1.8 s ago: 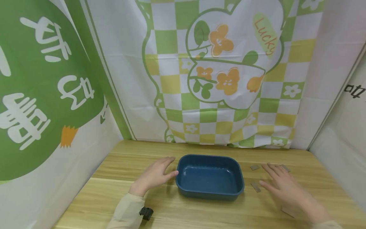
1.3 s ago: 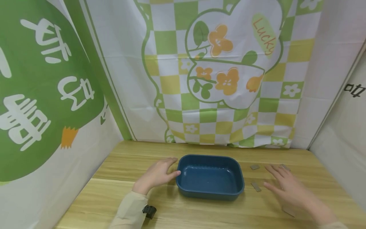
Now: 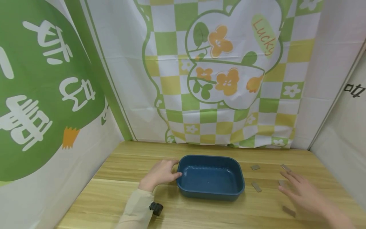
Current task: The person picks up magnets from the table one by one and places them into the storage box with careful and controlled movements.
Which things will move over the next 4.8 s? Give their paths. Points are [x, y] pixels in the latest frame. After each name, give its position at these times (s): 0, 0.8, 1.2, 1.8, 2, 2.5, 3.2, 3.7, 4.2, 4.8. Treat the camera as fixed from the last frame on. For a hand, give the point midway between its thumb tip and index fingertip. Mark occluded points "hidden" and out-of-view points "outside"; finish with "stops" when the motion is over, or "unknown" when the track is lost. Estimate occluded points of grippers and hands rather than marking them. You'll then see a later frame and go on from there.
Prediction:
right hand: [272, 178] [281, 180] [284, 181] [290, 184] [292, 184] [298, 185] [304, 187] [303, 190] stops

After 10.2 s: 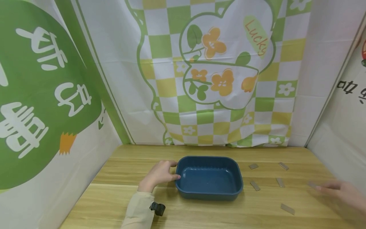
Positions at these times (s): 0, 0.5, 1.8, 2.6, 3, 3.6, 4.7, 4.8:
small gray rectangular magnet: [313, 185] [310, 182] [293, 174] [281, 170] [274, 168] [268, 167] [255, 162] [254, 161]
right hand: [310, 185] [307, 181] [290, 174] [277, 170] [269, 169] [263, 167] [251, 162] [250, 161]

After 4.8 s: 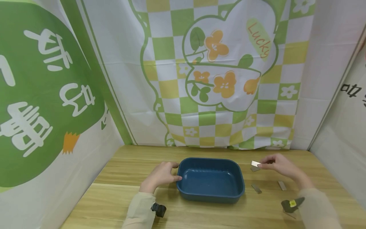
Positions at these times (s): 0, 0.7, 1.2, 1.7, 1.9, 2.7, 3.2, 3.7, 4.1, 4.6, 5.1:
small gray rectangular magnet: [256, 163] [245, 164] [238, 164] [234, 162] [231, 161] [220, 159] [214, 159] [209, 160] [206, 161] [203, 163] [201, 166]
right hand: [252, 164] [242, 164] [235, 163] [231, 161] [228, 160] [218, 159] [212, 159] [207, 160] [204, 161] [201, 163] [199, 165]

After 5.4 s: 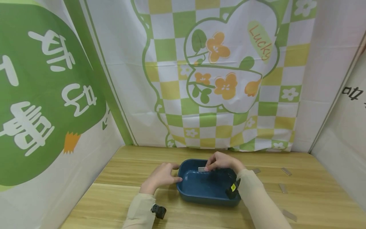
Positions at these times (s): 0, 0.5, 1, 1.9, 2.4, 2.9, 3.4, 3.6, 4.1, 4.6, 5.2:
small gray rectangular magnet: [202, 169] [201, 172] [199, 183] stops
right hand: [200, 168] [200, 171] [202, 167] [208, 163] [213, 162] [219, 162] [225, 162] [228, 162] [235, 162] [244, 163] [257, 165]

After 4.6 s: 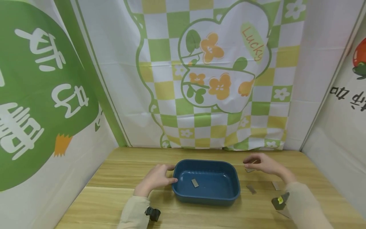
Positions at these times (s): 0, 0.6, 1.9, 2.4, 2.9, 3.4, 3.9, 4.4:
right hand: [238, 162] [251, 164] [266, 164] [270, 164] [274, 166] [276, 167] stops

